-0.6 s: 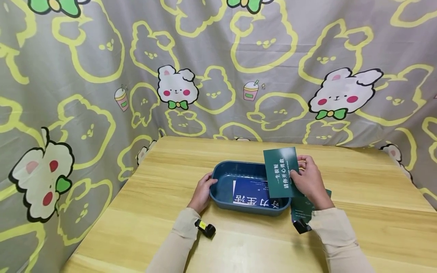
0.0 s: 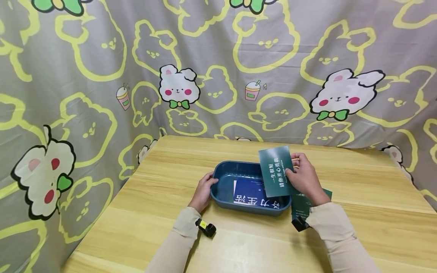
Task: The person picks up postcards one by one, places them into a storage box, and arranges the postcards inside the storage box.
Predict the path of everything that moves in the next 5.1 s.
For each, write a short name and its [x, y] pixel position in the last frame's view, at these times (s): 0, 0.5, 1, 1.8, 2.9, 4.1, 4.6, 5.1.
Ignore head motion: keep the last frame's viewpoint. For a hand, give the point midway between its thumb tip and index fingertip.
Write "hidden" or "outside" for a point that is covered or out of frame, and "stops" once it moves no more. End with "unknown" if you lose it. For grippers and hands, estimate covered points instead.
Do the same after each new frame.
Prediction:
green postcard with two lines of large text: [278, 171] [272, 173] [266, 175] [260, 180] [257, 190] [258, 194] stops
green postcard with three lines of text: [307, 208] [307, 208] [307, 208] [307, 208] [307, 208] [311, 206] [315, 203] [320, 194]
right hand: [289, 163] [283, 164] [275, 165] [265, 169] [253, 181] [314, 189] [320, 200] [325, 195]

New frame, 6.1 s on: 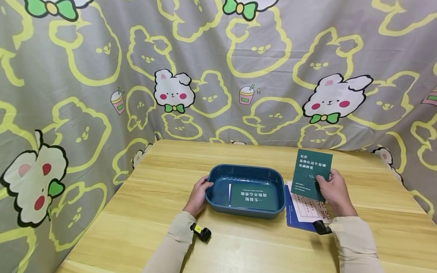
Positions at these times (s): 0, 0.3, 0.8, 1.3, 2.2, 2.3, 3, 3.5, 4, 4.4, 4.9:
green postcard with three lines of text: [311, 175] [310, 174] [307, 172] [305, 171] [301, 165] [300, 165] [285, 163] [274, 167] [265, 171] [260, 174] [254, 182]
right hand: [323, 172] [319, 171] [316, 169] [314, 168] [311, 162] [310, 161] [294, 158] [283, 162] [273, 165] [267, 168] [258, 174]

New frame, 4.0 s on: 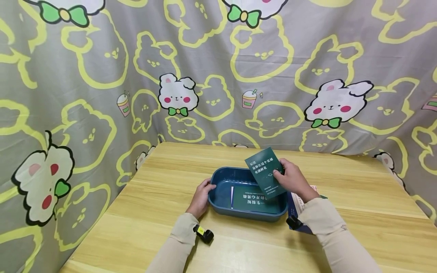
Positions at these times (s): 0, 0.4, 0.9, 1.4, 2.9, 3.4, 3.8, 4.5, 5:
green postcard with three lines of text: [268, 174] [262, 177] [257, 185] [256, 195] [255, 199] stops
pink postcard with red text: [306, 201] [306, 201] [306, 201] [306, 201] [310, 204] [315, 201] [315, 194] [315, 186] [315, 185]
right hand: [275, 168] [269, 170] [260, 176] [255, 185] [311, 197] [319, 198] [327, 188] [328, 181] [328, 179]

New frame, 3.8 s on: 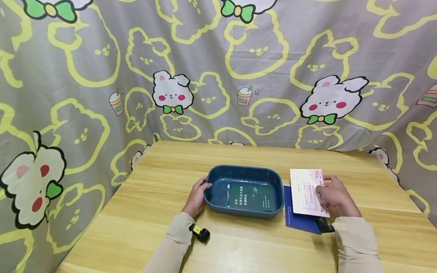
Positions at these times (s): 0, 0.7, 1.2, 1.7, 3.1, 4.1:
pink postcard with red text: [309, 193] [309, 185] [308, 183] [307, 181] [287, 175] [270, 173]
right hand: [323, 185] [323, 178] [323, 176] [322, 174] [302, 166] [278, 162]

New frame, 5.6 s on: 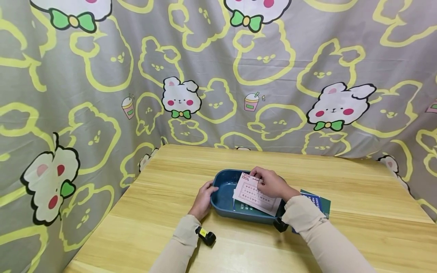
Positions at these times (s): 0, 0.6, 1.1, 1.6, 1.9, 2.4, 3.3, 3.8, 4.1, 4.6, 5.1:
blue postcard with four lines of white text: [311, 202] [311, 202] [311, 202] [311, 202] [310, 208] [316, 201] [317, 187] [316, 185] [315, 182] [312, 179] [312, 176]
right hand: [256, 182] [253, 192] [264, 181] [311, 201] [317, 211] [325, 201] [328, 187] [328, 185] [328, 182] [327, 178] [324, 174]

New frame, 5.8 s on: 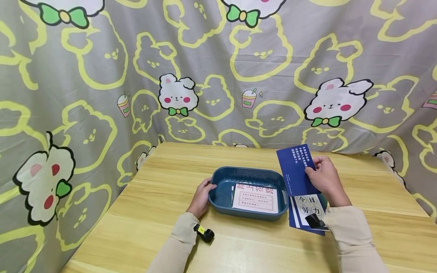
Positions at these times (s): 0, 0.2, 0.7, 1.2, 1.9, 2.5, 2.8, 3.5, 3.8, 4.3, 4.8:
blue postcard with four lines of white text: [298, 171] [297, 168] [287, 170] [281, 172] [270, 177] [263, 181] [260, 184] [256, 193] [256, 196] [256, 200] [256, 200]
right hand: [312, 164] [310, 162] [301, 163] [292, 166] [281, 169] [270, 172] [268, 174] [259, 184] [256, 188] [272, 177] [311, 204]

